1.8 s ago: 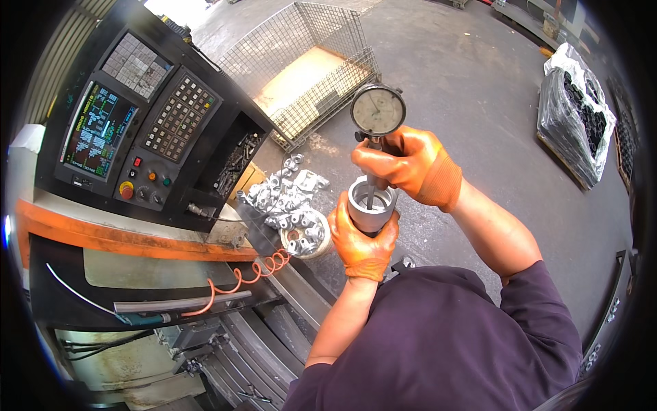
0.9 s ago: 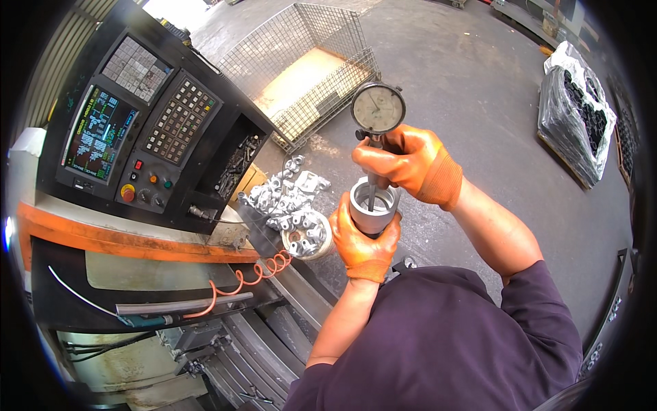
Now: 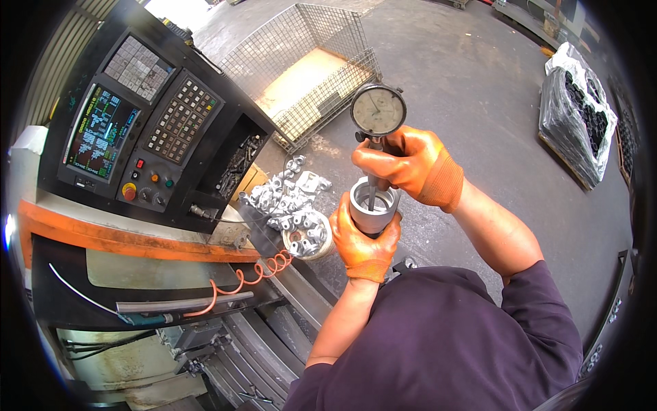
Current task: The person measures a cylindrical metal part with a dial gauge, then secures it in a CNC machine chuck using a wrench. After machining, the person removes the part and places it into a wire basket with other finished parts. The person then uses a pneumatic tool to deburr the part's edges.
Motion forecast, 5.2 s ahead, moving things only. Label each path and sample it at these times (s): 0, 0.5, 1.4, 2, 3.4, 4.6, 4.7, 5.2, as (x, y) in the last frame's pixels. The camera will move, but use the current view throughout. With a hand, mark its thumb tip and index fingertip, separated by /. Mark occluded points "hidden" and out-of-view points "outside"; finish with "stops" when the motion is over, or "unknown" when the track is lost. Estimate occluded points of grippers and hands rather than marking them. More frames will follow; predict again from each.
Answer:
dial bore gauge: (378, 121) (377, 122) (378, 118) (383, 122) (434, 220) (409, 258) (410, 249) (326, 151)
cylindrical aluminum part: (373, 207) (373, 207) (373, 204) (372, 204) (355, 223) (347, 274) (348, 270) (362, 255)
right hand: (366, 158)/(374, 159) (366, 165)/(366, 158) (369, 166)/(360, 155) (368, 155)/(369, 157) (381, 239)/(361, 217) (352, 272)/(335, 261) (352, 267)/(334, 259) (339, 196)/(337, 196)

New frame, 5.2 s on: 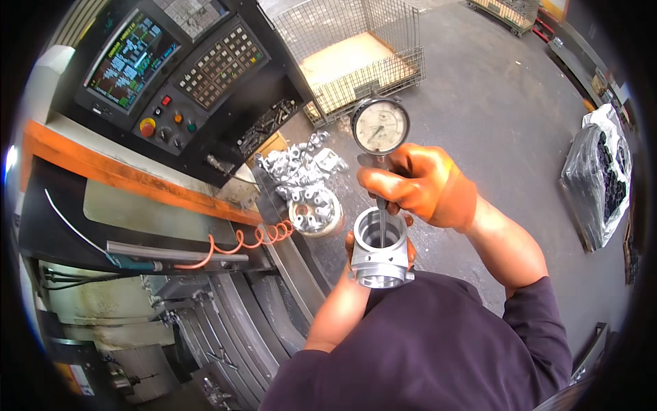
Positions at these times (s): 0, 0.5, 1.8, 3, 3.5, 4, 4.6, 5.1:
dial bore gauge: (380, 137) (394, 146) (395, 149) (398, 154) (398, 154) (329, 130) outside (41, 114)
cylindrical aluminum part: (381, 250) (379, 251) (378, 256) (377, 256) (377, 253) (341, 255) (247, 268) (235, 262)
left hand: (335, 234)/(405, 211) (336, 234)/(402, 218) (341, 230)/(406, 235) (372, 238)/(398, 261) (349, 228)/(399, 257) (302, 255)/(357, 219) (228, 270)/(246, 243) (230, 285)/(230, 260)
right hand: (381, 186)/(378, 185) (398, 199)/(376, 187) (390, 204)/(384, 195) (383, 207)/(400, 207) (386, 205)/(395, 203) (318, 195)/(311, 190) outside unknown

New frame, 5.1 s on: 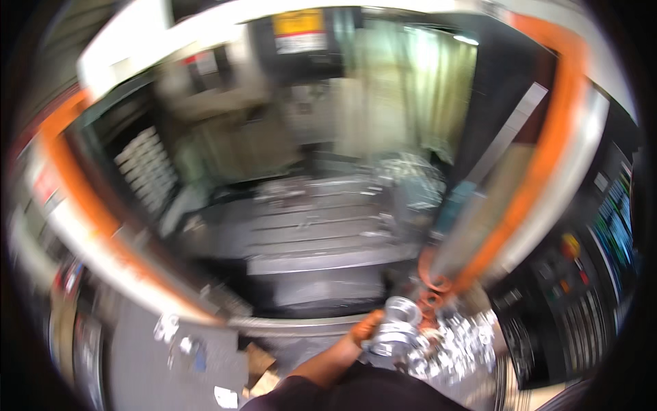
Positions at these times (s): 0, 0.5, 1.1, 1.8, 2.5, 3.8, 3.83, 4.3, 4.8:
cylindrical aluminum part: (395, 328) (310, 334) (173, 404) (163, 396) (161, 410) (405, 330) (411, 328) (433, 299) hidden
left hand: (372, 315)/(399, 318) (295, 340)/(309, 315) outside/(157, 396) (147, 410)/(149, 397) outside/(158, 407) (273, 383)/(265, 379) (265, 389)/(258, 386) (263, 408)/(256, 410) outside

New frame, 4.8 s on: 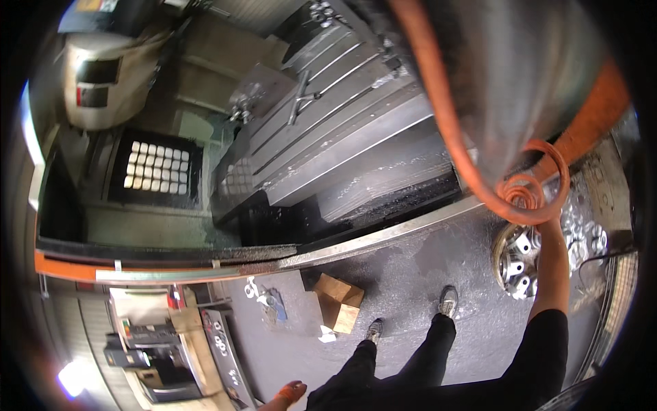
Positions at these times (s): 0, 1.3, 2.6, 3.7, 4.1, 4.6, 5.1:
cylindrical aluminum part: (267, 299) (267, 299) (279, 333) (296, 218) (298, 208) (294, 201) (276, 205)
teal air blow gun with long nozzle: hidden hidden hidden hidden hidden (350, 38) (366, 21)
left hand: (303, 393)/(301, 389) (300, 359)/(298, 362) (241, 330)/(245, 328) (230, 220)/(246, 208) (236, 203)/(250, 192) (233, 196)/(246, 186) (221, 204)/(231, 191)
right hand: (530, 216)/(532, 210) (509, 282)/(516, 277) (256, 330)/(264, 318) unknown

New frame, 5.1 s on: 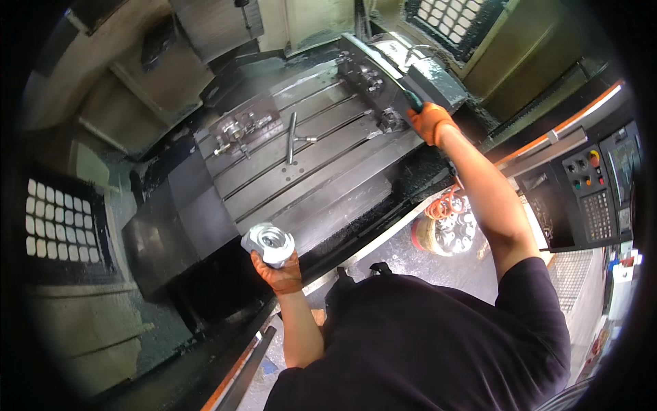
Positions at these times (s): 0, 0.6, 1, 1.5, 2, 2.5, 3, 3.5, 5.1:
cylindrical aluminum part: (269, 244) (229, 249) (222, 252) (220, 253) (225, 253) (233, 253) (243, 252) (271, 237) (337, 81)
teal air blow gun with long nozzle: (413, 101) (372, 257) (356, 264) (363, 266) (363, 243) (353, 240) (416, 149) (423, 118) hidden
left hand: (252, 252)/(263, 232) (214, 260)/(217, 245) (206, 267)/(209, 252) (204, 268)/(207, 253) (210, 270)/(214, 253) (214, 272)/(217, 249) (230, 264)/(235, 247) (255, 244)/(263, 229) (348, 83)/(334, 73)
right hand: (420, 118)/(425, 122) (380, 268)/(373, 253) (367, 279)/(361, 258) (375, 277)/(369, 259) (372, 257)/(369, 242) (365, 254)/(367, 236) (413, 165)/(411, 161) (420, 140)/(424, 138) (385, 65)/(384, 55)

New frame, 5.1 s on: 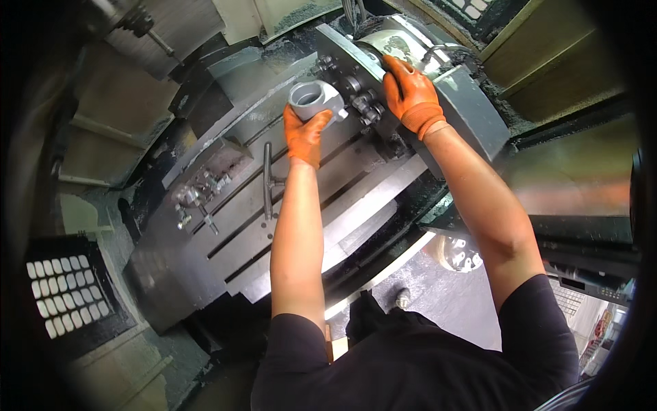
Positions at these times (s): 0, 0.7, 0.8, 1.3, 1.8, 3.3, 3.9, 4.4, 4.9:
cylindrical aluminum part: (315, 102) (332, 91) (334, 90) (329, 91) (329, 93) (332, 92) (340, 88) (344, 92) (352, 95)
left hand: (331, 111)/(309, 93) (346, 105)/(321, 79) (347, 106)/(324, 81) (343, 106)/(323, 81) (342, 110)/(325, 82) (346, 107)/(326, 82) (329, 107)/(319, 79) (335, 58)/(332, 56) (335, 57)/(326, 61)
right hand: (389, 78)/(385, 60) (385, 81)/(379, 63) (386, 81)/(381, 64) (381, 83)/(378, 65) (380, 85)/(378, 67) (378, 85)/(376, 65) (378, 127)/(346, 88) (383, 128)/(350, 93) (386, 127)/(354, 92)

